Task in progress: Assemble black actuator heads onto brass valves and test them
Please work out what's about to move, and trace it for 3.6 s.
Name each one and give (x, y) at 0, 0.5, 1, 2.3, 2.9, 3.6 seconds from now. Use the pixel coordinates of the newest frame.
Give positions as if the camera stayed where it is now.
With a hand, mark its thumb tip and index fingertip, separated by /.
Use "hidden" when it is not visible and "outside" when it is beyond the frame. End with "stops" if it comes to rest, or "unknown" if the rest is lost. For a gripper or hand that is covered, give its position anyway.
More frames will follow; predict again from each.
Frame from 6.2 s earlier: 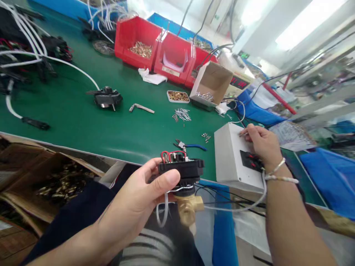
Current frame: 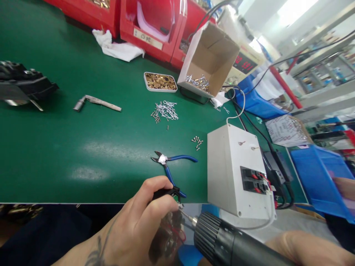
black actuator head on brass valve: (168, 222) (162, 226) (153, 218) (170, 229) (170, 230) (171, 232)
black electric screwdriver: hidden hidden hidden (306, 132) (281, 113) (289, 134)
left hand: (165, 220)/(177, 205) (163, 223)/(170, 206) (159, 218)/(159, 199) (169, 222)/(172, 212) (169, 223)/(173, 212) (170, 225)/(179, 214)

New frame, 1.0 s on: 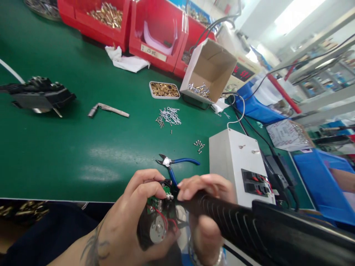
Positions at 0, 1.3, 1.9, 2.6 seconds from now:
black actuator head on brass valve: (160, 216) (175, 227) (175, 229) (176, 230)
black electric screwdriver: hidden (291, 137) (270, 121) (277, 139)
left hand: (164, 217)/(165, 198) (175, 221)/(178, 211) (174, 223)/(179, 211) (175, 225)/(184, 213)

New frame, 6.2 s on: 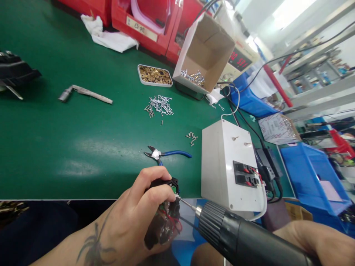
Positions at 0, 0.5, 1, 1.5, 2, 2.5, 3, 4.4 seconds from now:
black actuator head on brass valve: (165, 218) (165, 219) (144, 176) (143, 223) outside hidden hidden outside
black electric screwdriver: hidden hidden (333, 212) (267, 172) (291, 176) stops
left hand: (164, 211)/(175, 197) (164, 210)/(176, 194) (152, 191)/(143, 148) (145, 237)/(140, 194) outside unknown

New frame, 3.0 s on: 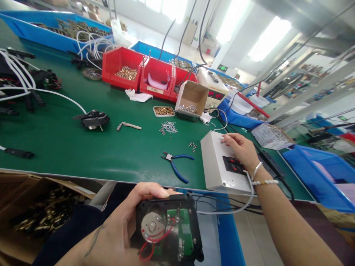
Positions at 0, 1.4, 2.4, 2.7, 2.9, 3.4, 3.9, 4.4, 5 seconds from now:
black actuator head on brass valve: (168, 228) (166, 190) (169, 217) (169, 218) (170, 219) (167, 191) (164, 185) (165, 190) (166, 191)
left hand: outside/(167, 197) (160, 180)/(168, 174) (174, 229)/(165, 190) (172, 229)/(163, 191) (176, 231)/(164, 193) (160, 177)/(166, 174) (152, 173)/(160, 165) (155, 174)/(172, 181) (153, 175)/(174, 183)
right hand: (223, 135)/(221, 138) (217, 139)/(219, 138) (218, 135)/(219, 138) (223, 130)/(218, 137) (225, 129)/(219, 137) (229, 127)/(222, 141) stops

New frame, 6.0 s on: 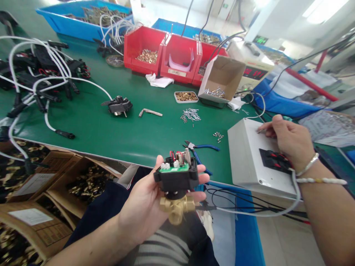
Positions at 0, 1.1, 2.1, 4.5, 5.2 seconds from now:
black actuator head on brass valve: (176, 185) (179, 182) outside hidden hidden
black actuator head with white cable: (120, 106) (120, 106) hidden (102, 97) (89, 107)
white test cable with black connector: (266, 214) (272, 224) (300, 228) hidden hidden
left hand: (176, 160)/(196, 166) (171, 161)/(181, 160) outside/(241, 245) (107, 133)/(122, 143) (170, 190)/(179, 191)
right hand: (273, 111)/(259, 131) (197, 211)/(192, 206) outside unknown

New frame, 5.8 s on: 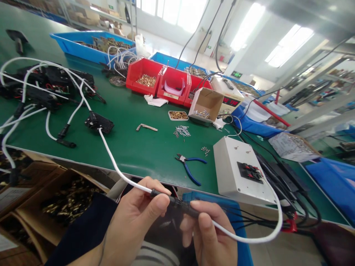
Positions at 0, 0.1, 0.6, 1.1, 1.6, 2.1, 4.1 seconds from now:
black actuator head with white cable: (100, 123) (100, 123) (96, 123) (130, 147) (151, 160) (160, 166) (174, 156)
white test cable with black connector: (261, 240) (261, 247) (256, 232) (232, 208) (232, 208) (232, 208) hidden
left hand: (167, 192)/(168, 201) (166, 190)/(166, 204) (171, 215)/(168, 224) (135, 150)/(124, 140) (153, 166)/(156, 152) (155, 171)/(156, 165) outside
right hand: (202, 212)/(193, 204) (197, 219)/(190, 207) (209, 209)/(199, 203) (209, 244)/(199, 241) (240, 148)/(235, 147) (245, 151)/(244, 146) unknown

